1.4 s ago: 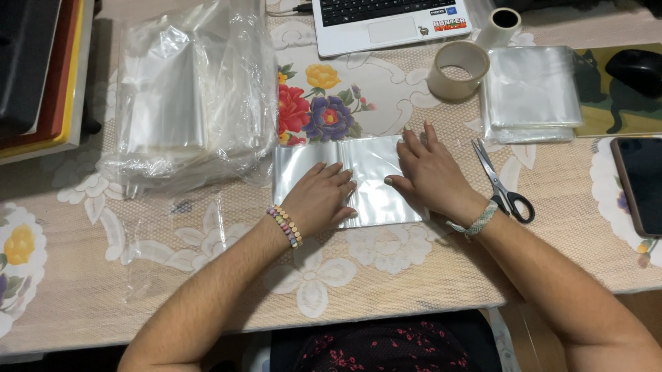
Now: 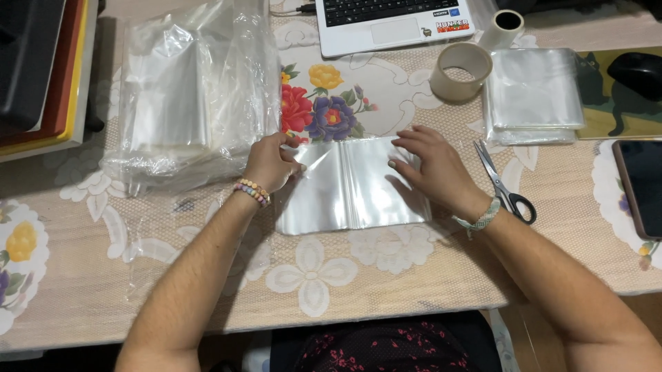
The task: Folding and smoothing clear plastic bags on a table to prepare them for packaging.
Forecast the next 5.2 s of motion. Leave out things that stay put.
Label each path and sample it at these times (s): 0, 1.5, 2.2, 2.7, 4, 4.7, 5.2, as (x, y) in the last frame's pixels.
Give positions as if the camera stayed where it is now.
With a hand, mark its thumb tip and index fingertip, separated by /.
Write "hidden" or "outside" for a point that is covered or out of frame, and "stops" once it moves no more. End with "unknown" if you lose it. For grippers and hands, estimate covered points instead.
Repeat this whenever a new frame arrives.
left hand: (298, 169)/(297, 148) (316, 181)/(317, 165) (296, 173)/(282, 134) (360, 220)/(364, 198) (354, 201)/(356, 173) (359, 216)/(360, 188) (349, 173)/(338, 164)
right hand: (393, 166)/(392, 145) (356, 225)/(348, 199) (362, 198)/(357, 169) (388, 177)/(405, 144) (385, 178)/(399, 143) (384, 183)/(399, 158) (362, 216)/(353, 168)

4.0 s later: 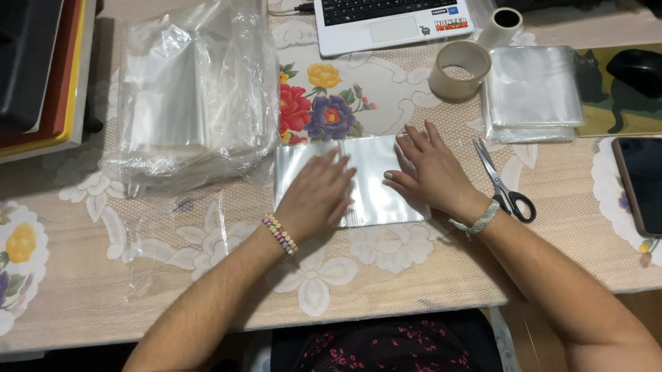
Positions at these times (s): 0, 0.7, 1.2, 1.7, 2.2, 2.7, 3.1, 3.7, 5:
left hand: (354, 200)/(355, 172) (358, 215)/(359, 187) (348, 172)/(337, 163) (328, 166)/(328, 170) (356, 207)/(362, 185) (363, 203)/(361, 186) (336, 162)/(326, 159) (286, 155)/(283, 127) (358, 219)/(350, 193)
right hand: (385, 177)/(398, 141) (383, 182)/(398, 157) (361, 216)/(352, 167) (382, 170)/(386, 134) (390, 178)/(395, 140) (380, 182)/(382, 145) (350, 236)/(329, 201) (365, 196)/(356, 184) (392, 177)/(399, 155)

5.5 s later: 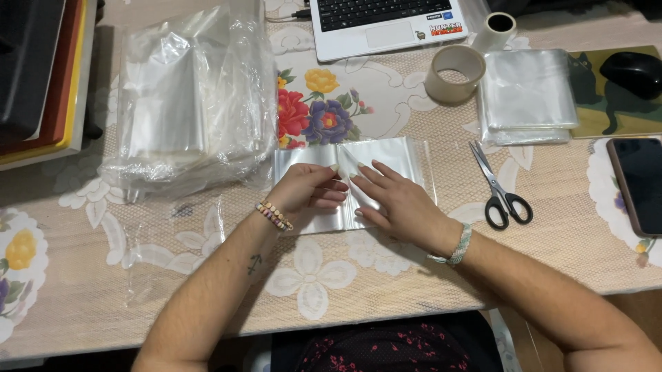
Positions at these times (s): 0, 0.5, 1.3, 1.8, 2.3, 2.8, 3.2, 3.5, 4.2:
left hand: (338, 168)/(344, 183) (343, 173)/(341, 178) (326, 149)/(322, 153) (338, 163)/(339, 170) (337, 153)/(327, 166) (290, 157)/(291, 145) (292, 158)/(290, 142) (342, 126)/(351, 160) (345, 151)/(327, 163)
right hand: (359, 210)/(350, 176) (361, 204)/(356, 168) (372, 175)/(379, 144) (360, 206)/(351, 172) (364, 180)/(375, 154) (390, 171)/(386, 151) (386, 169)/(383, 151) (353, 188)/(353, 152) (354, 206)/(368, 148)

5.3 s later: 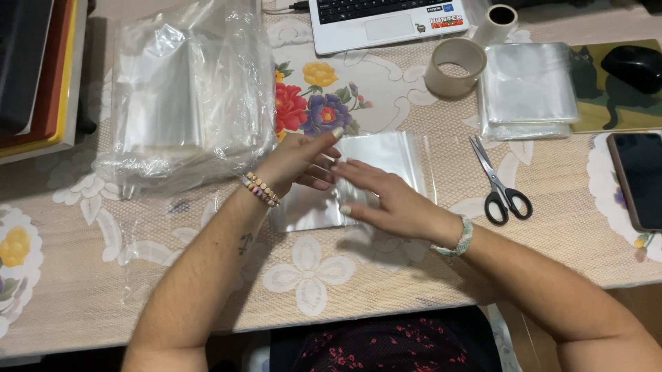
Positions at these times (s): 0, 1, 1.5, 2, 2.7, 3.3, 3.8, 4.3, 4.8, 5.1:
bundle of clear plastic bags in wrapping: (159, 90) (159, 90) (159, 90) (159, 90) (159, 90) (159, 90) (155, 89) (155, 91) (144, 90) (136, 92)
left hand: (340, 132)/(340, 157) (349, 201)/(353, 174) (343, 206)/(351, 179) (340, 206)/(356, 182) (337, 210)/(350, 180) (371, 202)/(356, 149) (204, 112)/(189, 104) (177, 127)/(164, 96) (158, 116)/(144, 100) (140, 119)/(132, 106)
right hand: (337, 207)/(331, 168) (364, 209)/(365, 170) (378, 187)/(382, 153) (394, 177)/(401, 144) (403, 153)/(409, 150) (413, 151)/(414, 154) (402, 158)/(409, 135) (407, 158)/(409, 136) (406, 162)/(413, 135) (405, 162)/(416, 131)

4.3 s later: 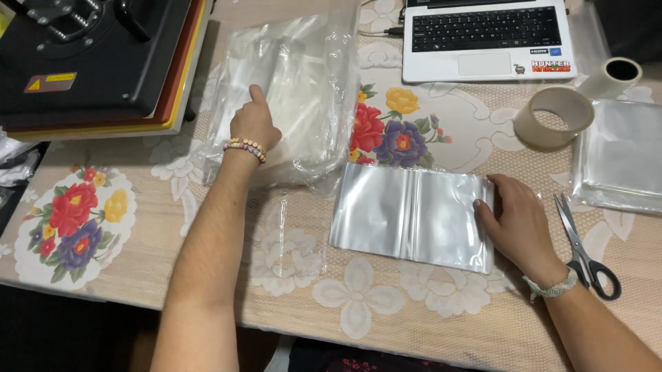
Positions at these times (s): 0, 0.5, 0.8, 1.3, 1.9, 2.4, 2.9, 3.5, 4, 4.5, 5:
folded stack of clear plastic bags: (412, 215) (412, 218) (411, 218) (410, 216) (407, 214) (404, 216) (411, 215) (439, 216) (428, 217) stops
single clear plastic bag: (269, 236) (269, 236) (269, 236) (269, 236) (269, 236) (269, 236) (269, 236) (269, 236) (319, 262) (348, 271) (392, 290)
bundle of clear plastic bags in wrapping: (251, 95) (242, 93) (237, 95) (251, 101) (265, 99) stops
left hand: (262, 130)/(258, 101) (250, 118)/(241, 102) (236, 120)/(231, 106) (287, 120)/(253, 104) (380, 189)/(382, 164) (379, 190)/(368, 169) (389, 166)/(404, 153) (406, 204)/(397, 168) (324, 276)/(315, 227) (352, 285)/(352, 234) (378, 336)/(405, 295)
right hand: (481, 203)/(487, 180) (479, 206)/(492, 180) (478, 206)/(496, 177) (474, 198)/(500, 169) (417, 228)/(413, 225) (411, 228)/(406, 222) (414, 221)/(410, 228) (444, 181)/(427, 188) (449, 189)/(439, 195) (439, 194)/(435, 197) (444, 197)/(444, 205)

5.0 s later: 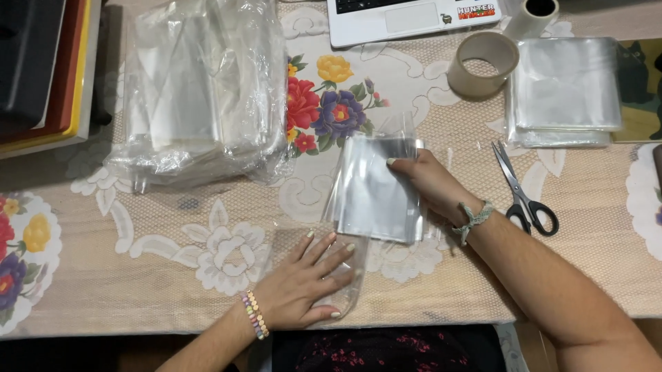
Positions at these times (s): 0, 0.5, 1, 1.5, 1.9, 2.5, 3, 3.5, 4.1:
folded stack of clear plastic bags: (378, 188) (378, 187) (375, 184) (379, 189) (375, 187) (389, 183) (385, 177) (377, 184) (371, 194)
single clear plastic bag: (313, 273) (305, 299) (206, 247) stops
left hand: (339, 314)/(362, 269) (315, 337)/(333, 273) (325, 210)/(324, 166) (273, 242)/(259, 201) (305, 200)/(296, 202) (393, 202)/(393, 201) (356, 170)/(328, 146) (360, 171)/(356, 162) (350, 171)/(341, 160)
right hand: (388, 163)/(389, 171) (390, 162)/(397, 169) (395, 158)/(394, 157) (392, 168)/(389, 159) (394, 167)/(392, 158) (400, 137)/(400, 141) (388, 157)/(391, 144) (382, 153)/(382, 131) (386, 162)/(397, 138)

